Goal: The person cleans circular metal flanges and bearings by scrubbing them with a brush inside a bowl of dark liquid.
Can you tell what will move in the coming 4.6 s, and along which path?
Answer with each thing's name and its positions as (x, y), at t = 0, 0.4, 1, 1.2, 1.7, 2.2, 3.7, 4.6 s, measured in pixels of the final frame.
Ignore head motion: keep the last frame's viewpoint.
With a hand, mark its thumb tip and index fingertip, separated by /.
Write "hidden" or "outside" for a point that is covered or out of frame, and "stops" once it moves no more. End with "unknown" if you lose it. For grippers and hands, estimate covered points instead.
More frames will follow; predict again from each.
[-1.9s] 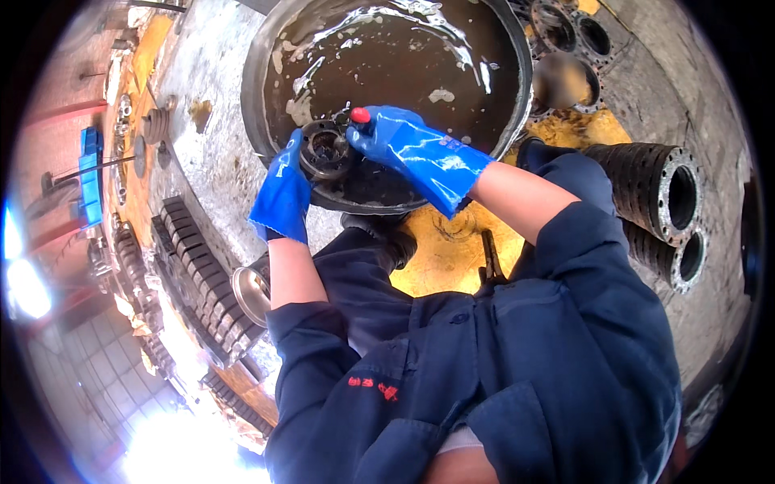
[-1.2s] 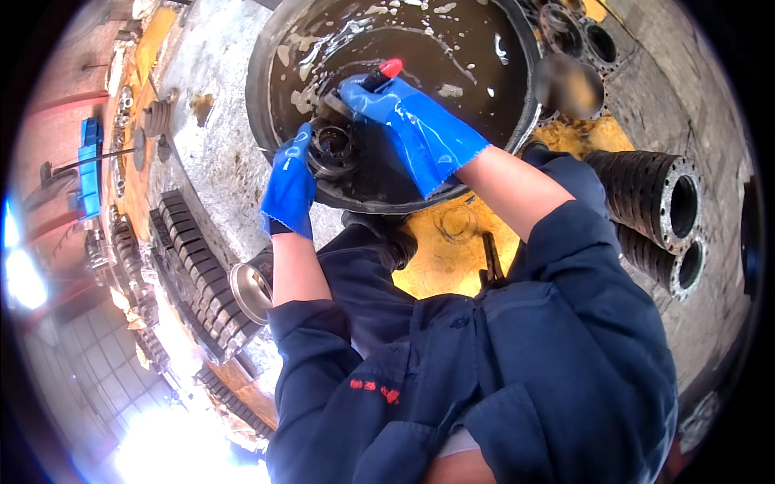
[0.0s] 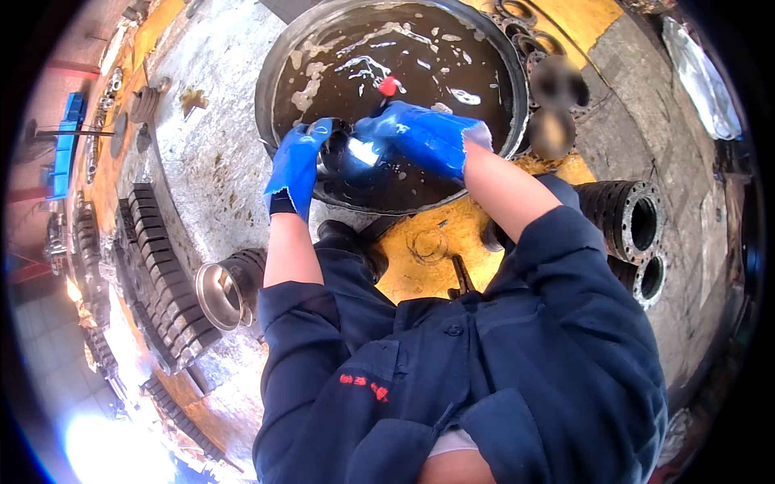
brush with red-tipped black handle: (373, 123) (382, 118) (342, 147) (373, 129) (350, 147) (355, 126) (381, 142) (340, 125)
right hand: (366, 130)/(373, 146) (371, 115)/(365, 126) (349, 155)/(343, 140) (375, 138)/(368, 123) (330, 143)/(326, 125) (355, 140)/(366, 139) (388, 152)/(376, 144) (344, 144)/(343, 144)

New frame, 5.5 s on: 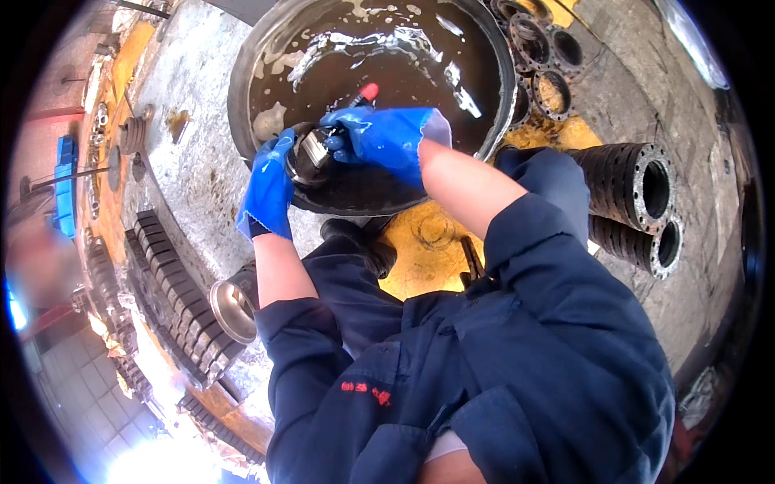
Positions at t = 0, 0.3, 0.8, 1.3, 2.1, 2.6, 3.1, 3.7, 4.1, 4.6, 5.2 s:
round metal flanged bearing: (308, 157) (306, 165) (313, 151) (306, 161) (305, 163) (317, 154) (318, 129) (311, 129) (335, 129) (384, 162) (385, 171)
brush with red-tipped black handle: (339, 126) (294, 146) (360, 152) (318, 153) (319, 131) (368, 100) (403, 67) (392, 92) (397, 100) (423, 121) (414, 129)
left hand: (291, 133)/(297, 130) (287, 136)/(296, 131) (294, 127)/(300, 128) (291, 132)/(296, 135) (288, 139)/(286, 132) (320, 153)/(319, 128) (315, 132)/(305, 108) (299, 128)/(300, 112) (350, 150)/(325, 114) (391, 196)/(386, 148) (395, 181)/(385, 171)
right hand: (329, 116)/(327, 126) (313, 156)/(310, 151) (341, 151)/(338, 145) (315, 156)/(316, 146) (308, 137)/(309, 149) (353, 105)/(355, 115) (396, 61)/(380, 76) (379, 95)/(381, 95) (381, 104)/(388, 110) (412, 144)/(403, 155) (398, 143)/(401, 155)

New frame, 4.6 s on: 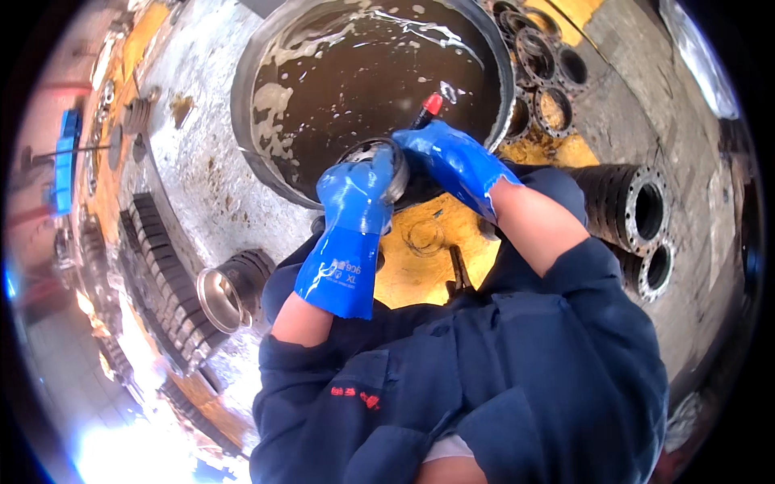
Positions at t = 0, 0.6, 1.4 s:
brush with red-tipped black handle: (418, 127) (410, 135) (416, 147)
left hand: (382, 199)/(381, 151) (387, 184)/(379, 174) (388, 190)/(389, 174)
right hand: (405, 149)/(396, 159) (393, 148)/(396, 159) (412, 133)/(415, 125)

